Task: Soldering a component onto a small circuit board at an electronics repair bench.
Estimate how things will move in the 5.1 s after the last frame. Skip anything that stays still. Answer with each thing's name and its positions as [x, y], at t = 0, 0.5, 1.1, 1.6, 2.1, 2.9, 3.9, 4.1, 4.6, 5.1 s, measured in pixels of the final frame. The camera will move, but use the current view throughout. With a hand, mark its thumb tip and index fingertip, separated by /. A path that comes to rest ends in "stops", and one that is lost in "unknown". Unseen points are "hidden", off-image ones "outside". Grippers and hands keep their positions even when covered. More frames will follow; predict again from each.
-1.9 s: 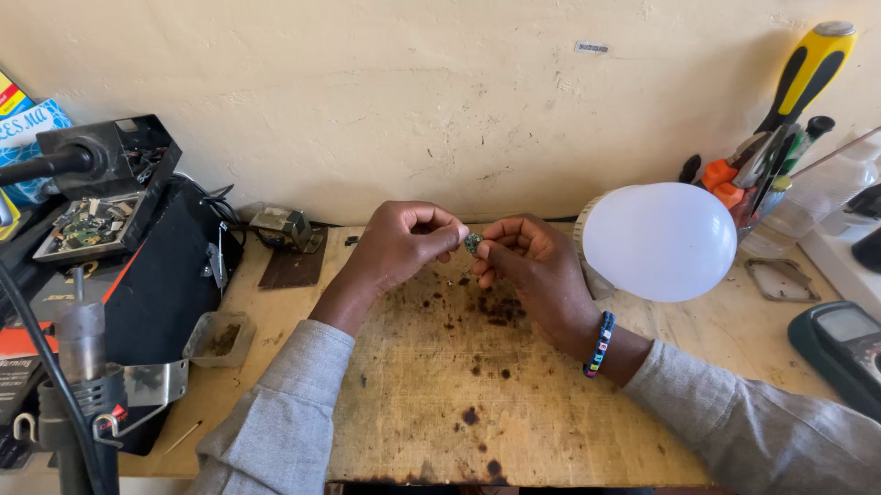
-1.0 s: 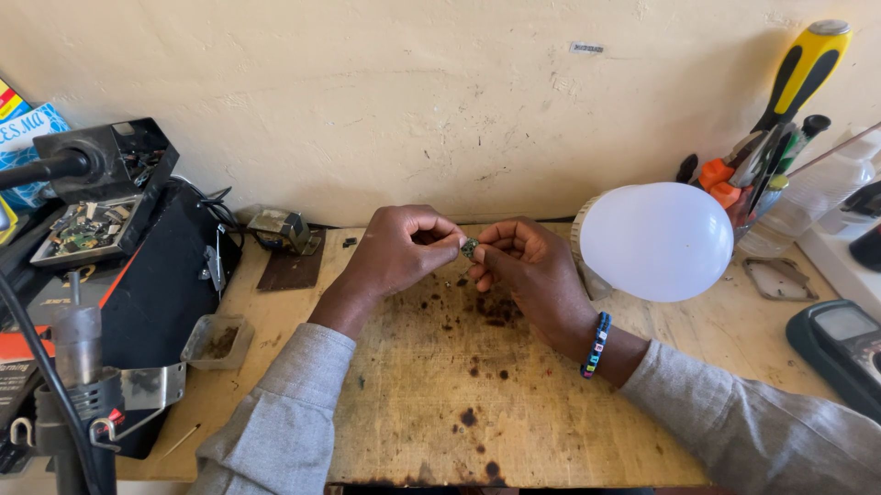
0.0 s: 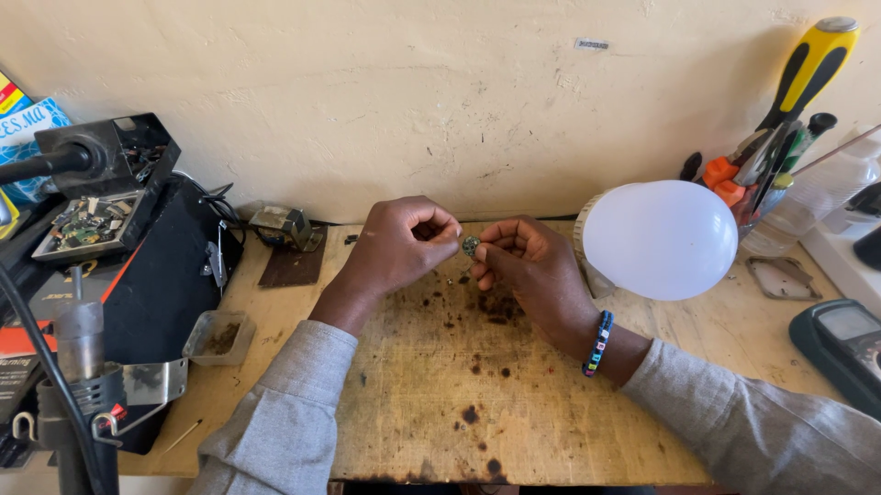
left hand: [458, 229]/[461, 231] [468, 237]/[467, 239] [465, 243]/[464, 243] [461, 235]/[463, 241] [462, 228]/[467, 232] [460, 234]/[465, 244] [460, 230]/[466, 234] [462, 230]/[468, 235] [458, 221]/[468, 237] [470, 243]/[473, 231]
right hand: [481, 249]/[482, 243] [482, 248]/[481, 244] [478, 251]/[480, 244] [479, 251]/[481, 245] [482, 248]/[482, 241] [473, 245]/[461, 238] [478, 248]/[484, 236] stops

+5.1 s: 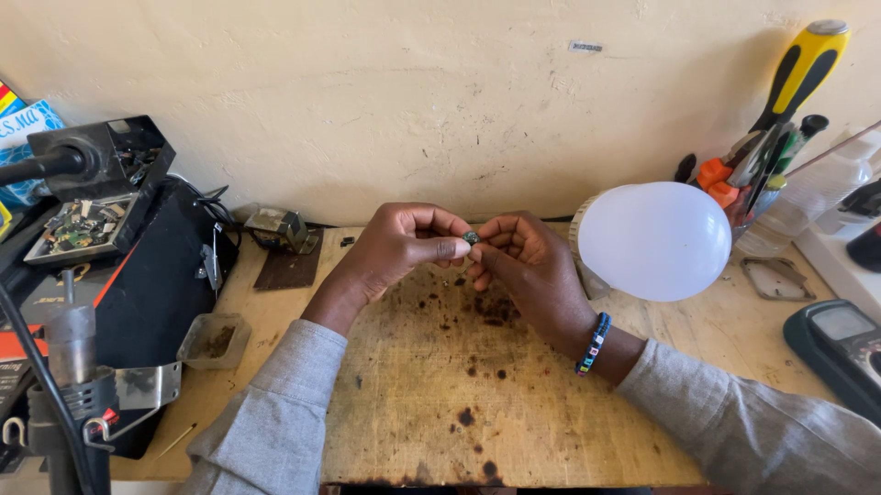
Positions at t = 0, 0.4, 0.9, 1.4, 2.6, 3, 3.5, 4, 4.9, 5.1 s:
small round green circuit board: [471, 238] [458, 236] [461, 224] [463, 225] [442, 216] [434, 213] [415, 193] [449, 216] [450, 206] [449, 206]
green toothbrush: [783, 154] [783, 154] [783, 154] [778, 151] [449, 203] [456, 197] [456, 220] [498, 241] [494, 260] [493, 263]
left hand: [467, 244]/[470, 233] [450, 240]/[453, 225] [451, 227]/[471, 213] [455, 229]/[469, 218] [436, 215]/[440, 206] [428, 214]/[432, 201] [408, 197]/[414, 182] [441, 216]/[446, 202] [458, 219]/[454, 188] [452, 214]/[450, 188]
right hand: [477, 248]/[480, 237] [499, 214]/[490, 209] [851, 137]/[811, 120] [810, 130]/[780, 109] [458, 202]/[450, 193] [462, 206]/[455, 187] [462, 229]/[458, 213] [463, 204]/[461, 196] [463, 204]/[454, 210] [462, 205]/[454, 211]

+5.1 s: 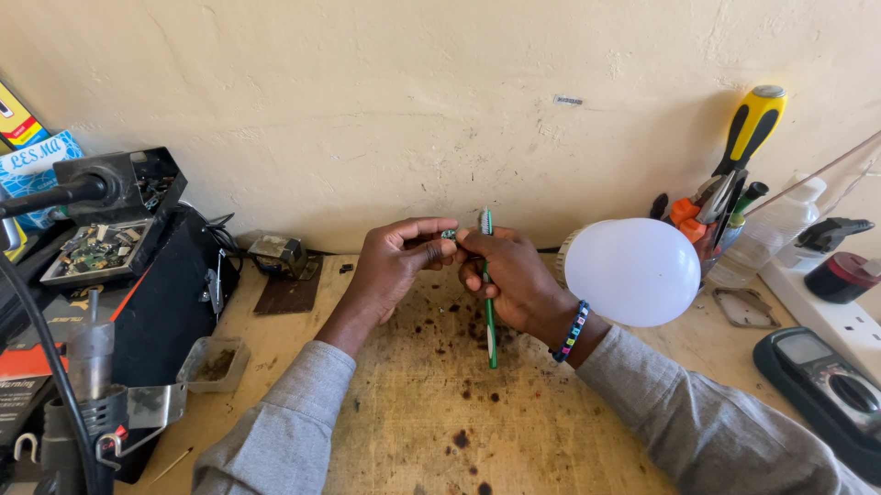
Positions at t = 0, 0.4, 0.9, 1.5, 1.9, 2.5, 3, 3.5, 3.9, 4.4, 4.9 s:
small round green circuit board: [449, 235] [449, 234] [455, 242] [451, 239] [446, 238] [461, 253] stops
green toothbrush: [490, 289] [482, 291] [483, 297] [493, 288] [489, 240] hidden hidden hidden hidden hidden hidden
left hand: [452, 243]/[450, 219] [456, 246]/[452, 214] [460, 258]/[455, 223] [450, 247]/[452, 218] [442, 241]/[447, 219] [455, 250]/[459, 233] stops
right hand: [462, 235]/[453, 240] [490, 202]/[469, 230] [491, 205]/[467, 232] [472, 247]/[479, 230] [503, 268]/[501, 239] [474, 251]/[467, 244] stops

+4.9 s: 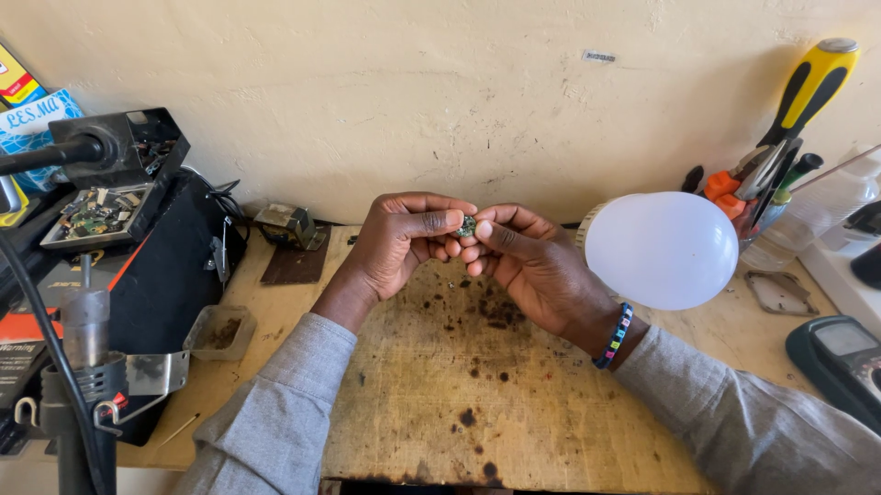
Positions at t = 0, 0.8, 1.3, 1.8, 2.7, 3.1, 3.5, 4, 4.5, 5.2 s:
small round green circuit board: [465, 226] [465, 227] [467, 229] [466, 229] [454, 223] [452, 229] [441, 217] hidden hidden hidden
black corded soldering iron: [55, 153] [55, 153] [55, 153] [55, 153] [55, 153] [55, 153] [33, 174] [360, 76] [345, 209] [365, 211]
left hand: [459, 217]/[468, 206] [459, 218]/[468, 204] [460, 220]/[468, 203] [459, 222]/[469, 206] [449, 219]/[450, 207] [429, 192]/[433, 182] [389, 187]/[393, 184] [266, 208]/[265, 215] [278, 208]/[268, 233] [271, 214]/[272, 240]
right hand: [479, 227]/[474, 221] [479, 228]/[473, 218] [480, 230]/[473, 220] [479, 230]/[472, 220] [479, 234]/[464, 225] [201, 196]/[161, 153] outside [306, 26]/[325, 60] [297, 228]/[315, 217] [329, 216]/[337, 210]

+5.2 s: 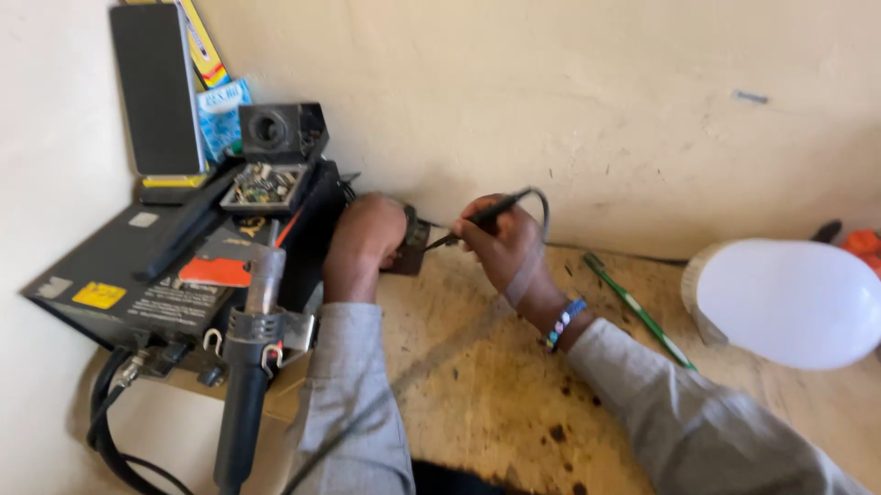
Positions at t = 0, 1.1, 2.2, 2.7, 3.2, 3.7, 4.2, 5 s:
black corded soldering iron: [478, 220] [510, 202] [607, 253] [602, 265] [595, 270] stops
left hand: [382, 210]/[377, 234] [389, 227]/[396, 250] [515, 242]/[514, 241] [516, 244]/[517, 241] [518, 246]/[519, 243] [516, 246]/[518, 244] stops
right hand: [457, 220]/[463, 216] [495, 209]/[507, 187] [597, 247]/[615, 242] [593, 259]/[608, 252] [583, 268]/[597, 261] stops

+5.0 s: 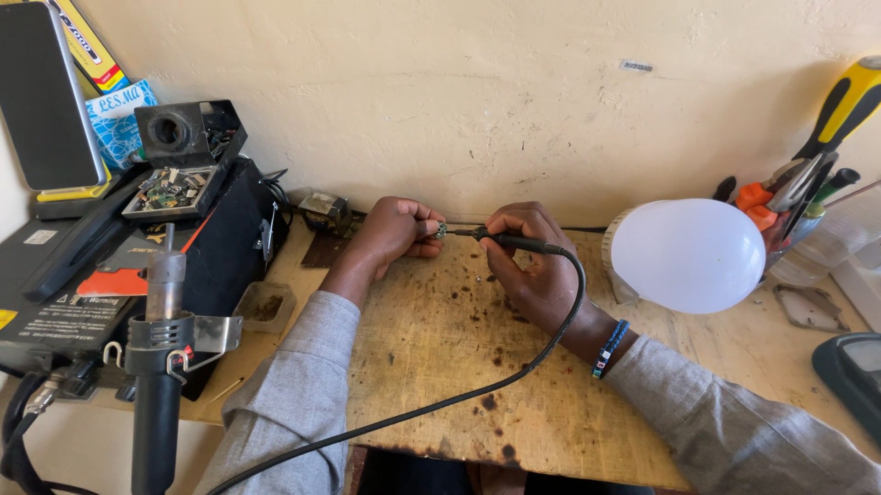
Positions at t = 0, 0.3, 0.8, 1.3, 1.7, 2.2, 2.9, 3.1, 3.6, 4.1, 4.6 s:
small round green circuit board: [440, 230] [440, 229] [441, 230] [441, 229] [440, 228] [441, 212] [446, 212] [446, 212] [443, 217] stops
left hand: [436, 222]/[441, 222] [436, 222]/[440, 222] [435, 222]/[440, 222] [435, 222]/[440, 221] [435, 221]/[440, 218] [435, 205]/[439, 201] [440, 208]/[443, 203] [442, 208]/[443, 203] [439, 212]/[443, 209] stops
right hand: [486, 237]/[494, 229] [486, 238]/[494, 228] [486, 238]/[494, 230] [488, 237]/[494, 229] [487, 236]/[494, 229] [495, 231]/[498, 223] [501, 221]/[510, 215] [500, 222]/[510, 216] [492, 231]/[500, 223] [490, 232]/[493, 222] [495, 226]/[498, 220]

